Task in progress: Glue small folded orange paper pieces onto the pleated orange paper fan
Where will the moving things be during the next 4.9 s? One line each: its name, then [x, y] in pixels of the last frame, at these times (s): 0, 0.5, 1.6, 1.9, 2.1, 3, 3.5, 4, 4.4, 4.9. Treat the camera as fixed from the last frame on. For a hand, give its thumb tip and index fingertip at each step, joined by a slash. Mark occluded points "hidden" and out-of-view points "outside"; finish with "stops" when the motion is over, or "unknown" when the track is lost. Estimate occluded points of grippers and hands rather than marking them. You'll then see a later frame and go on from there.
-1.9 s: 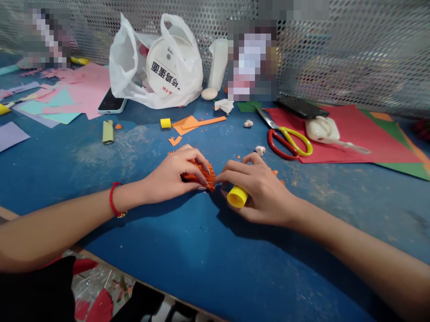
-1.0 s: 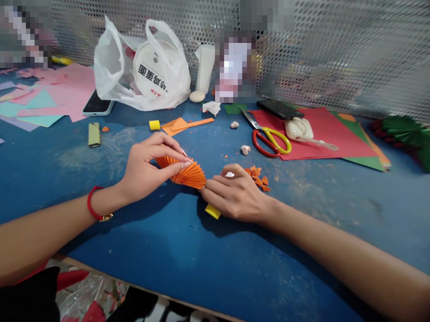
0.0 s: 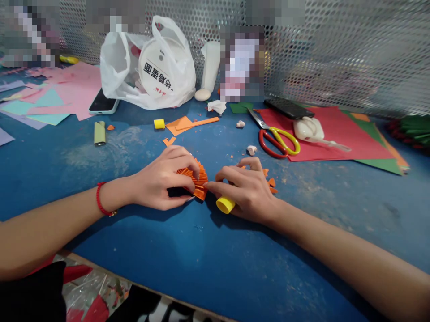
pleated orange paper fan: [193, 177] [192, 179] [193, 179] [187, 174] [181, 166] stops
yellow glue stick: [227, 202] [227, 196] [252, 174] [250, 189] [235, 203] [237, 205] [238, 209] [238, 206] [253, 184] [250, 184]
small folded orange paper piece: hidden hidden hidden [230, 201] [220, 214] [220, 213] [223, 215] [222, 213] [212, 202] [210, 205]
left hand: [192, 194]/[193, 193] [191, 198]/[192, 194] [193, 198]/[201, 188] [199, 215]/[211, 207] [201, 231]/[219, 222] [203, 219]/[212, 210] [202, 211]/[205, 212] [203, 225]/[206, 215] [212, 215]/[213, 200] [210, 214]/[209, 212]
right hand: [217, 187]/[208, 188] [219, 182]/[211, 183] [256, 174]/[248, 179] [235, 196]/[236, 201] [229, 207]/[223, 213] [237, 204]/[225, 214] [229, 210]/[223, 214] [231, 208]/[224, 215] [216, 208]/[220, 204] [215, 211]/[218, 207]

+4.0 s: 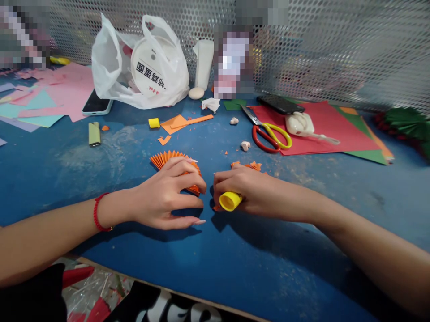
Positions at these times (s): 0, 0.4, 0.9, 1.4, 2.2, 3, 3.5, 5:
yellow glue stick: [232, 199] [243, 176] [239, 176] [238, 175] [238, 182] [248, 194] [241, 246] [237, 231]
small folded orange paper piece: [217, 207] [205, 195] [203, 198] [205, 196] [199, 196] [203, 186] [200, 209] [198, 201]
left hand: [198, 219]/[201, 210] [205, 208]/[206, 194] [203, 206]/[202, 204] [202, 203]/[202, 203] [200, 201]/[195, 209] [200, 191]/[201, 196] [203, 221]/[200, 207] [196, 205]/[200, 206]
right hand: [225, 201]/[219, 209] [208, 200]/[213, 197] [208, 203]/[211, 199] [206, 199]/[210, 198] [201, 197]/[206, 196] [207, 190]/[209, 191] [218, 232]/[214, 225] [212, 213]/[205, 205]

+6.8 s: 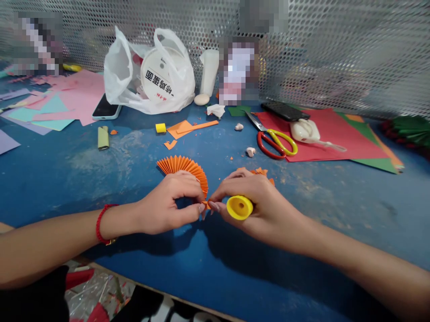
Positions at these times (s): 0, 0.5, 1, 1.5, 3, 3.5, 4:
yellow glue stick: [240, 207] [246, 206] [242, 213] [241, 220] [240, 214] [246, 210] [248, 213]
small folded orange paper piece: [206, 205] [209, 217] [208, 217] [207, 220] [203, 226] [203, 228] [203, 232]
left hand: [208, 206]/[201, 216] [210, 217]/[200, 233] [209, 219]/[199, 232] [209, 222]/[200, 237] [201, 230]/[196, 237] [205, 232]/[196, 239] [205, 233]/[200, 244]
right hand: [217, 209]/[211, 212] [212, 216]/[216, 221] [211, 220]/[214, 224] [216, 224]/[213, 228] [202, 234]/[209, 235] [206, 238]/[209, 235] [207, 241]/[211, 239]

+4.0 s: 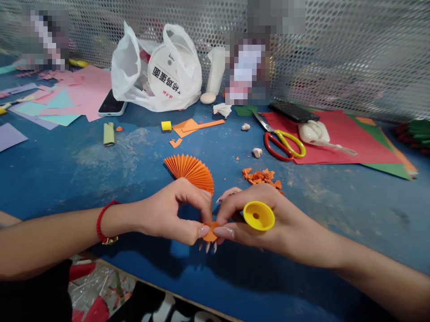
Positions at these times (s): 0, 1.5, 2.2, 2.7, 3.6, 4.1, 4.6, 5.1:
yellow glue stick: [259, 216] [264, 221] [266, 216] [275, 221] [267, 221] [271, 220] [274, 197] [275, 194]
small folded orange paper piece: [211, 233] [205, 221] [210, 218] [214, 219] [211, 210] [211, 213] [210, 205] [212, 202]
left hand: [212, 234]/[207, 245] [208, 228]/[196, 227] [215, 223]/[197, 230] [214, 217]/[201, 229] [208, 213]/[202, 222] [214, 212]/[205, 224] [219, 218]/[208, 218] [223, 212]/[210, 208]
right hand: [215, 242]/[219, 240] [215, 229]/[214, 220] [218, 226]/[225, 210] [225, 227]/[222, 217] [223, 209]/[220, 207] [221, 209]/[221, 202] [221, 200]/[230, 190] [224, 195]/[232, 185]

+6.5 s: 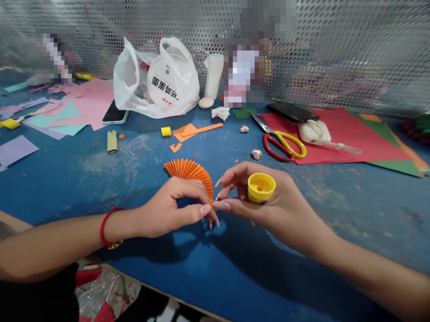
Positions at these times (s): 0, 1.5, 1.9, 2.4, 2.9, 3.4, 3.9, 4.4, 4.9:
yellow glue stick: [261, 189] [247, 228] [236, 221] [279, 180] [276, 208] [252, 195] [255, 185] [240, 186] [231, 185]
small folded orange paper piece: [211, 204] hidden hidden hidden hidden [205, 197] [220, 196] hidden hidden
left hand: [216, 208]/[216, 225] [218, 238]/[206, 240] [220, 214]/[209, 219] [218, 219]/[195, 229] [220, 232]/[195, 208] [206, 200]/[200, 199] [210, 209]/[214, 203] [209, 208]/[211, 201] [210, 206]/[205, 202]
right hand: [215, 204]/[223, 188] [241, 237]/[230, 235] [229, 225]/[201, 191] [253, 165]/[240, 169] [277, 196]/[252, 203] [254, 191]/[235, 183] [239, 180]/[239, 179] [215, 184]/[228, 189] [209, 184]/[224, 190]

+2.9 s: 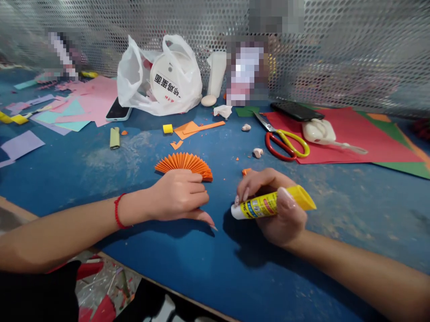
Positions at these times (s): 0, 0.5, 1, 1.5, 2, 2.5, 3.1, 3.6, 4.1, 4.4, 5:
yellow glue stick: [272, 203] [249, 190] [252, 181] [239, 182] [230, 181] [232, 181] [235, 180] [230, 183] [232, 183] [248, 192] [250, 208]
small folded orange paper piece: hidden [204, 193] [218, 193] hidden hidden hidden hidden hidden hidden [216, 189] [215, 191]
left hand: [217, 227]/[194, 204] [205, 197]/[198, 195] [208, 205]/[212, 200] [208, 204]/[209, 198] [208, 202]/[203, 198] [205, 200]/[202, 198] [207, 201]/[204, 198] [207, 200]/[198, 199] [208, 196]/[201, 196] [208, 195]/[209, 195] [216, 197]/[217, 199]
right hand: [273, 191]/[249, 199] [250, 186]/[233, 179] [237, 176]/[238, 175] [213, 181]/[227, 186] [208, 180]/[222, 187] [211, 180]/[224, 187] [211, 179]/[224, 186] [207, 182]/[221, 189] [209, 182]/[222, 190] [219, 187]/[227, 189] [219, 204]/[226, 200]

